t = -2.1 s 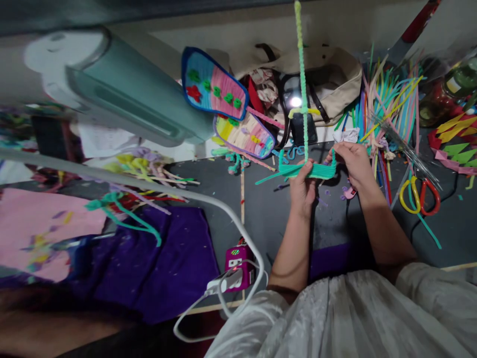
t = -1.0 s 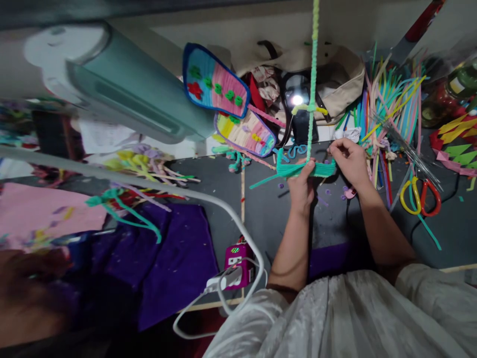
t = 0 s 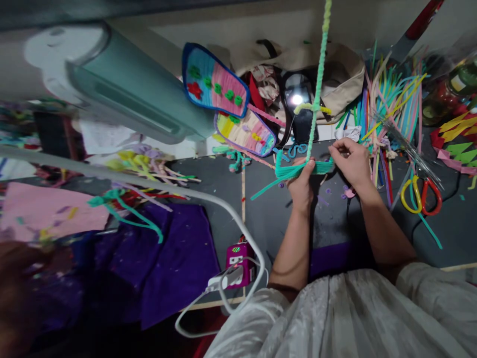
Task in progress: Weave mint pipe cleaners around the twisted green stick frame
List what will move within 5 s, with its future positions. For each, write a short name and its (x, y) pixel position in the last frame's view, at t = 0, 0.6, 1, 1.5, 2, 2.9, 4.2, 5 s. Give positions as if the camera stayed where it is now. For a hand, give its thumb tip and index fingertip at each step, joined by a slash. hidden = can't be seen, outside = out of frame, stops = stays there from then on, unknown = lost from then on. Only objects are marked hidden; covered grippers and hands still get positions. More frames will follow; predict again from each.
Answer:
twisted green stick frame with woven mint pipe cleaners: (307, 163) (303, 161) (306, 162) (307, 164) (306, 163) (300, 158) (316, 150) (324, 149)
left hand: (313, 161)/(309, 160) (310, 159)/(306, 159) (312, 160)/(307, 159) (314, 162)/(310, 161) (312, 160)/(308, 159) (306, 157)/(305, 156) (308, 157)/(306, 155) (295, 153)/(295, 160)
right hand: (330, 148)/(332, 152) (327, 144)/(331, 149) (328, 144)/(333, 152) (330, 149)/(334, 155) (326, 145)/(329, 150) (322, 148)/(323, 149) (315, 150)/(318, 148) (323, 147)/(330, 142)

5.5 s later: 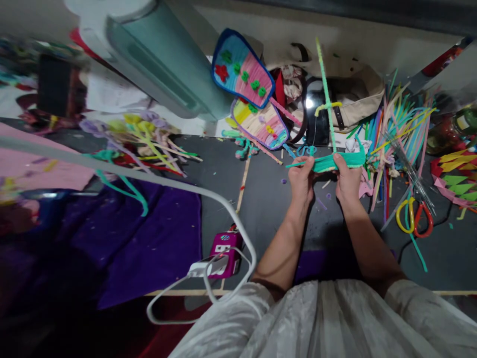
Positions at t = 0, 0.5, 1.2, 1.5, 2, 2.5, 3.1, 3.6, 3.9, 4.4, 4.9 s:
twisted green stick frame with woven mint pipe cleaners: (334, 156) (332, 156) (335, 157) (335, 157) (332, 156) (333, 157) (333, 156) (334, 157) (332, 157) (325, 161) (331, 157)
right hand: (335, 154)/(341, 150) (329, 155)/(335, 153) (330, 156)/(338, 148) (332, 155)/(334, 156) (342, 149)/(341, 150) (339, 150)/(340, 149) (331, 155)/(335, 152) (332, 155)/(338, 153) (328, 156)/(336, 148) (321, 161)/(321, 164) (327, 157)/(331, 154)

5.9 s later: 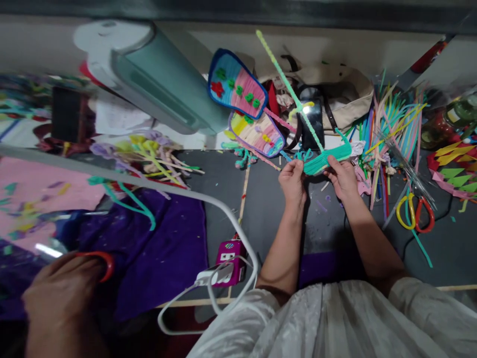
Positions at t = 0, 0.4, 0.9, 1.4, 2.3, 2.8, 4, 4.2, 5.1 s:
left hand: (304, 160)/(301, 163) (316, 164)/(309, 162) (315, 163)/(308, 162) (314, 163)/(307, 162) (315, 165)/(304, 152) (318, 165)/(314, 165) (306, 161)/(303, 163) (310, 161)/(305, 163) (311, 163)/(310, 165)

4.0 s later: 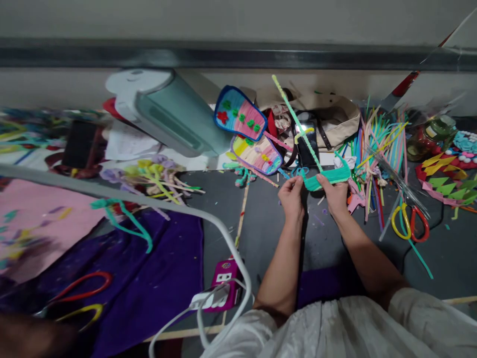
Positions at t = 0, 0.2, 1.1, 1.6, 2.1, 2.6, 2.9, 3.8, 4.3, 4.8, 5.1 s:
twisted green stick frame with woven mint pipe cleaners: (322, 174) (320, 176) (322, 175) (324, 174) (324, 174) (323, 175) (322, 175) (320, 175) (322, 175) (321, 175) (314, 180)
left hand: (303, 177)/(300, 179) (306, 177)/(302, 179) (307, 178)/(307, 181) (318, 184)/(306, 174) (309, 179)/(303, 179) (300, 178)/(295, 184) (300, 177)/(298, 180) (304, 178)/(302, 180) stops
right hand: (318, 175)/(321, 172) (315, 176)/(317, 178) (319, 173)/(323, 178) (321, 173)/(324, 180) (320, 174)/(323, 179) (319, 174)/(324, 179) (317, 174)/(322, 179) (315, 179)/(317, 179) (318, 175)/(323, 179) (317, 175)/(320, 179) (308, 182)/(311, 182)

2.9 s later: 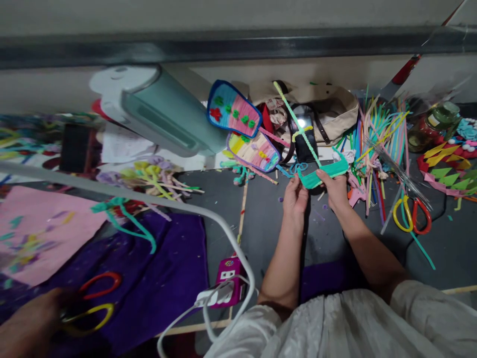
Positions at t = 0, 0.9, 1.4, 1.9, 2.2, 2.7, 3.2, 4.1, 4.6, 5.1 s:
twisted green stick frame with woven mint pipe cleaners: (321, 170) (319, 170) (321, 170) (320, 170) (312, 176) (313, 175) (318, 171) (317, 172) (313, 176) (317, 173)
right hand: (316, 170)/(321, 174) (313, 174)/(316, 174) (316, 170)/(321, 174) (316, 170)/(319, 174) (307, 178)/(310, 178) (308, 177)/(311, 179) (315, 172)/(318, 176) (313, 174)/(316, 177) (308, 177)/(310, 179) (313, 174)/(315, 178)

